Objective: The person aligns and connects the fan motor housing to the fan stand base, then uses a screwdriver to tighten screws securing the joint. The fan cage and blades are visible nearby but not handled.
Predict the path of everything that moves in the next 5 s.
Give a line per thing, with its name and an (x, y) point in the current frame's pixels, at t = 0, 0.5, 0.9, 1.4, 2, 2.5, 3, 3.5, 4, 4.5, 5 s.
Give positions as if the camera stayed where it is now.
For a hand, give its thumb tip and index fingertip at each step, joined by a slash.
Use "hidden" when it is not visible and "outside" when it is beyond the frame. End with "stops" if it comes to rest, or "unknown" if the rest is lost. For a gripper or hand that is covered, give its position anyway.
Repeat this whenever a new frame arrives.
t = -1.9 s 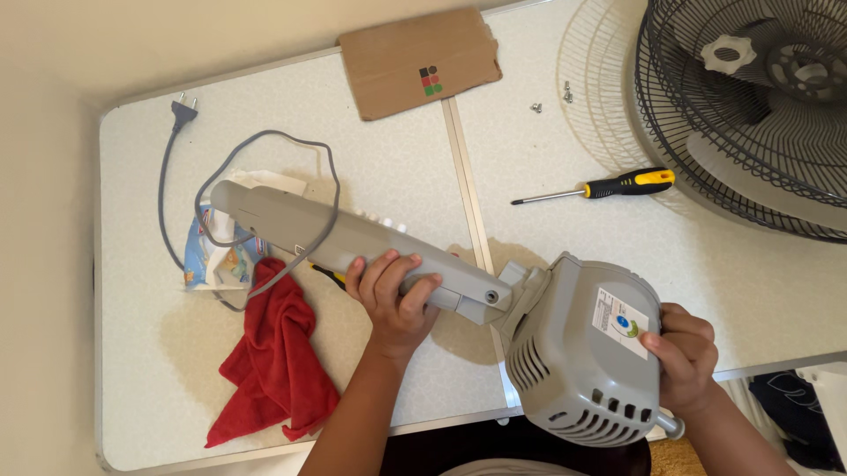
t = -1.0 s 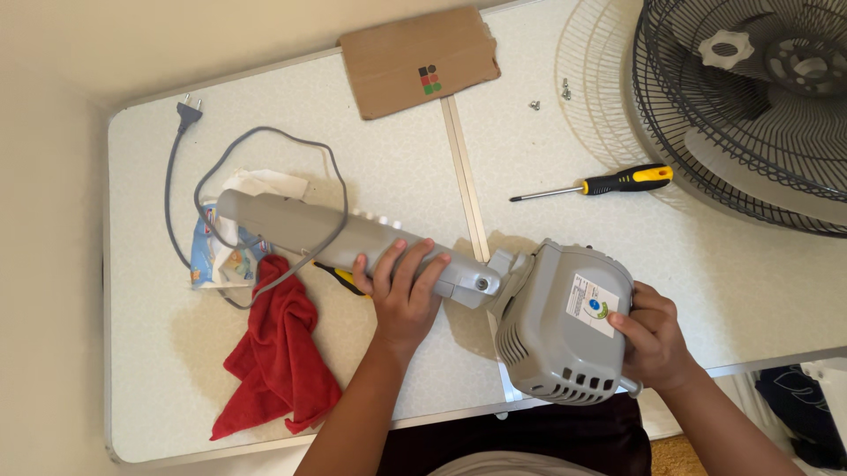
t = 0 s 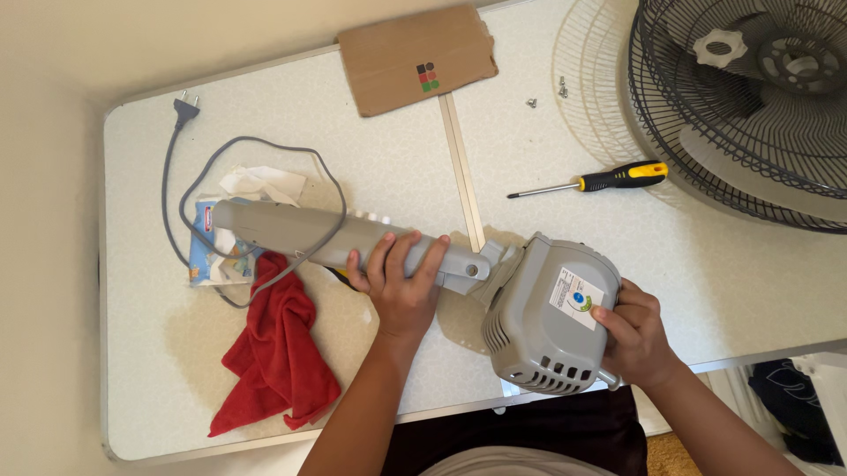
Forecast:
grey fan motor housing with stand column: (463, 270) (464, 266) (462, 248) (467, 243) (471, 246) (473, 244) (465, 244) (460, 251) (461, 260) stops
left hand: (433, 251)/(446, 242) (430, 259)/(445, 236) (433, 264)/(449, 222) (438, 281)/(450, 226) (440, 278)/(447, 254) (449, 278)/(448, 247) (455, 279)/(453, 222) (432, 263)/(440, 226) (435, 261)/(448, 238) (450, 280)/(456, 237) (451, 272)/(460, 240)
right hand: (567, 330)/(591, 308) (562, 344)/(596, 287) (581, 309)/(619, 227) (599, 197)/(585, 233) (584, 179)/(575, 230) (587, 177)/(575, 223) (598, 229)/(601, 187) (580, 328)/(591, 223) (574, 329)/(595, 262) (590, 309)/(594, 272) (589, 308)/(590, 292)

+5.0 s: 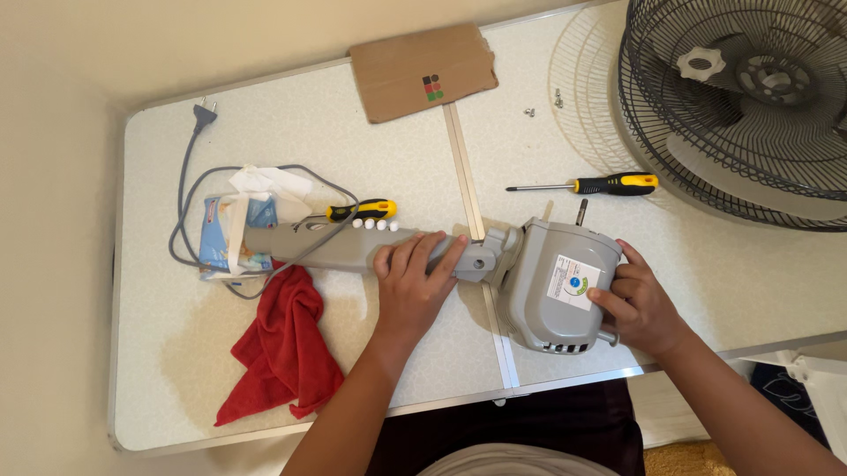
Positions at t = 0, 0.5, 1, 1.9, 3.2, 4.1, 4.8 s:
right hand: (588, 310)/(588, 291) (600, 296)/(589, 279) (589, 318)/(584, 278) (622, 318)/(590, 268) (517, 250)/(487, 221) (482, 266)/(459, 244) (478, 276)/(485, 259)

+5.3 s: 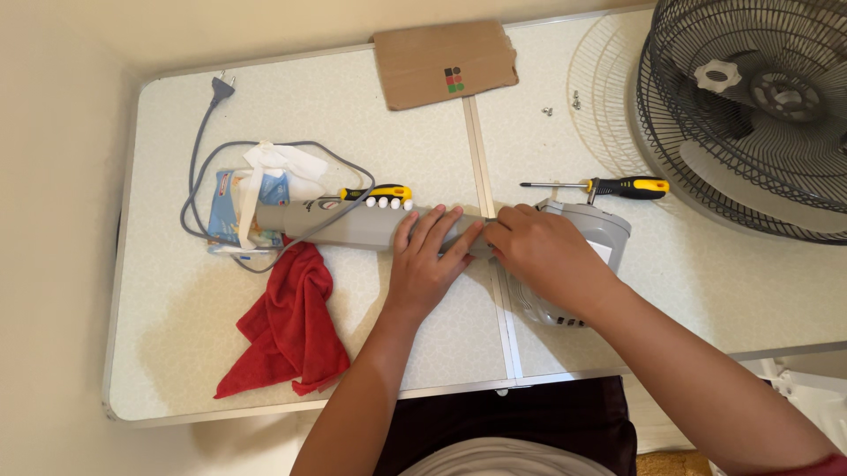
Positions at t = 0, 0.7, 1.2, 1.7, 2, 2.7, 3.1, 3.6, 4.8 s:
right hand: (501, 255)/(498, 243) (493, 251)/(496, 232) (494, 248)/(495, 226) (519, 239)/(501, 210) (635, 233)/(625, 198) (609, 272)/(624, 222) (594, 291)/(582, 247) (589, 291)/(581, 242) (591, 290)/(606, 205)

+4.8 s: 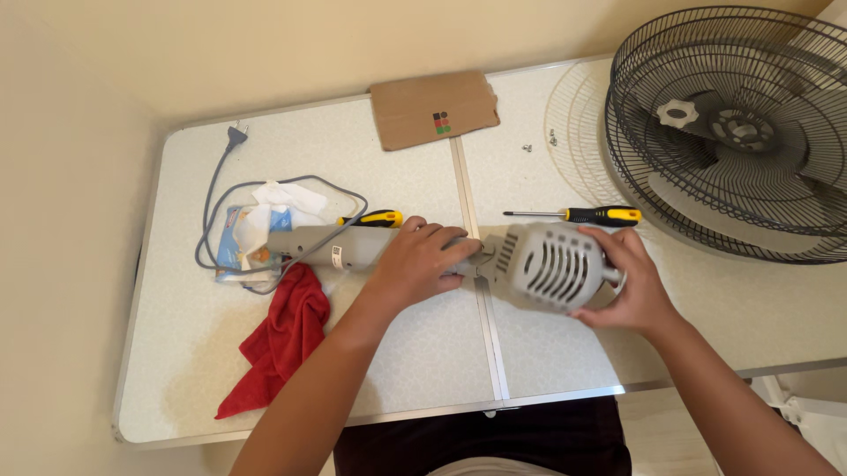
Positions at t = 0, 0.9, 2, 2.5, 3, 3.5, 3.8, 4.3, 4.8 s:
left hand: (457, 277)/(474, 246) (471, 268)/(478, 235) stops
right hand: (573, 313)/(582, 231) (578, 196)/(568, 226) (616, 250)/(610, 217) (530, 316)/(552, 282) (479, 285)/(503, 261) (479, 285)/(500, 259) (480, 284)/(500, 257) (471, 275)/(483, 260) (480, 280)/(484, 265)

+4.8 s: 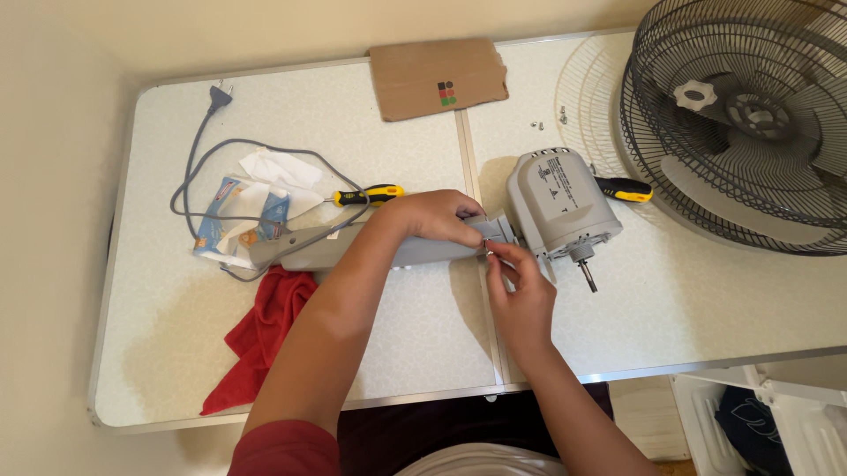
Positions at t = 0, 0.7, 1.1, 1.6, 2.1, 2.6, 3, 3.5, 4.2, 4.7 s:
large black and yellow screwdriver: (606, 186) (606, 186) (606, 186) (606, 186) (609, 188) (627, 214) (630, 246) (638, 239) stops
left hand: (475, 245)/(481, 225) (478, 247)/(481, 228) (484, 253)/(477, 230) (487, 255)/(480, 231) (486, 253)/(478, 228) (484, 246)/(476, 224) (484, 247)/(473, 226) (488, 247)/(479, 213) (484, 248)/(473, 221) (485, 264)/(482, 227)
right hand: (491, 259)/(496, 244) (491, 253)/(514, 238) (493, 255)/(507, 237) (647, 234)/(645, 218) (619, 215)/(612, 174) (613, 234)/(634, 219) (614, 267)/(634, 248) (619, 184)/(636, 169) (569, 181)/(575, 196) (578, 229)/(592, 187)

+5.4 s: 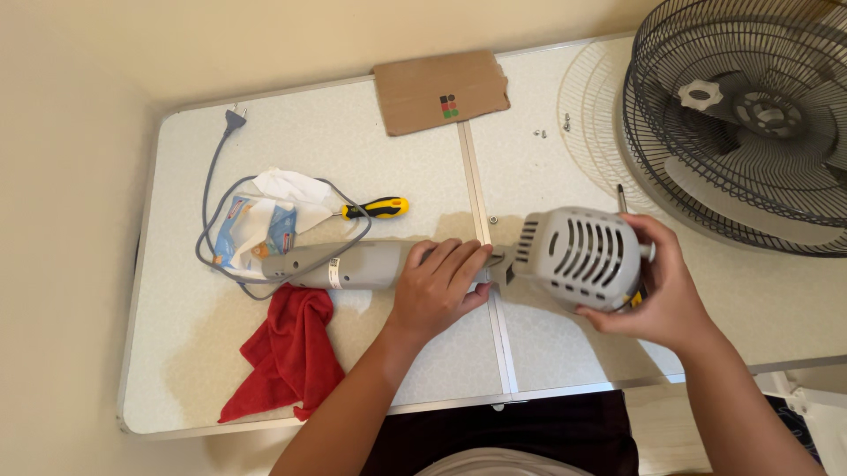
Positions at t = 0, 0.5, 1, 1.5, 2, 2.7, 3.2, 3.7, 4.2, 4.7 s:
small metal nut: (492, 219) (492, 219) (492, 219) (492, 219) (492, 219) (492, 219) (492, 219) (492, 219) (495, 218) (484, 258)
left hand: (482, 280)/(485, 246) (478, 294)/(481, 244) (473, 295)/(481, 255) (475, 287)/(479, 249) (508, 214)/(478, 246) (516, 219)/(496, 241) (515, 219)/(488, 249) (490, 213)/(493, 205) (485, 226)/(486, 221) (482, 272)/(495, 238)
right hand: (583, 318)/(622, 217) (585, 345)/(611, 285) (583, 342)/(605, 315) (589, 321)/(608, 307) (578, 320)/(604, 295) (574, 325)/(605, 295) stops

